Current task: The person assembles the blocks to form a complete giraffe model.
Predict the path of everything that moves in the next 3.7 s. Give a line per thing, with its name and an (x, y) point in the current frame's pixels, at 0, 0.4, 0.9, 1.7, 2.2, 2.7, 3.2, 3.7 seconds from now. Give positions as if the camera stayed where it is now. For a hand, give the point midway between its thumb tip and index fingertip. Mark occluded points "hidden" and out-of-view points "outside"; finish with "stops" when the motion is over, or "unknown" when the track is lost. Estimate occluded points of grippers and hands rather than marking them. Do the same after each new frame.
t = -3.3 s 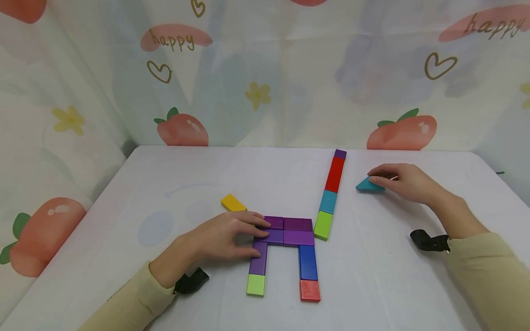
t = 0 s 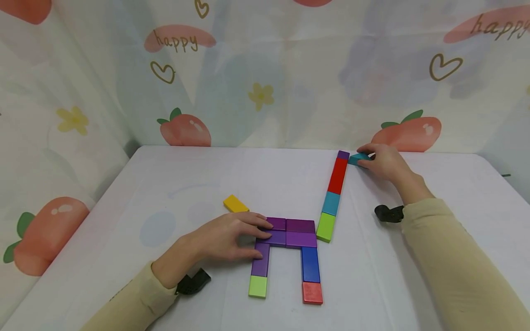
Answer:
yellow rectangular block: (236, 204) (236, 204) (236, 204) (236, 204) (236, 204) (236, 204) (234, 213) (233, 217)
right hand: (366, 157) (366, 158) (369, 154) (338, 182) (319, 210) (309, 234) (311, 244) (311, 244)

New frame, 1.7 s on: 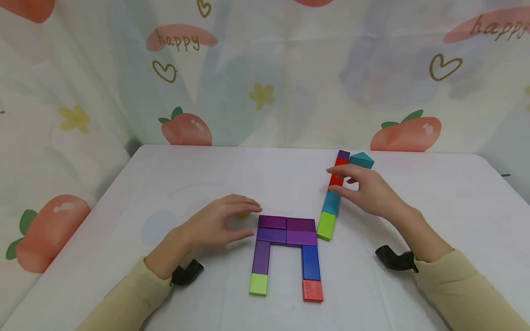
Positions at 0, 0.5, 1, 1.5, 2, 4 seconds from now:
yellow rectangular block: (243, 213) (243, 213) (243, 213) (237, 210) (236, 214) (243, 232)
left hand: (265, 223) (253, 214) (248, 212) (243, 217) (240, 220) (248, 238)
right hand: (339, 181) (320, 209) (310, 233) (311, 242) (312, 243) unknown

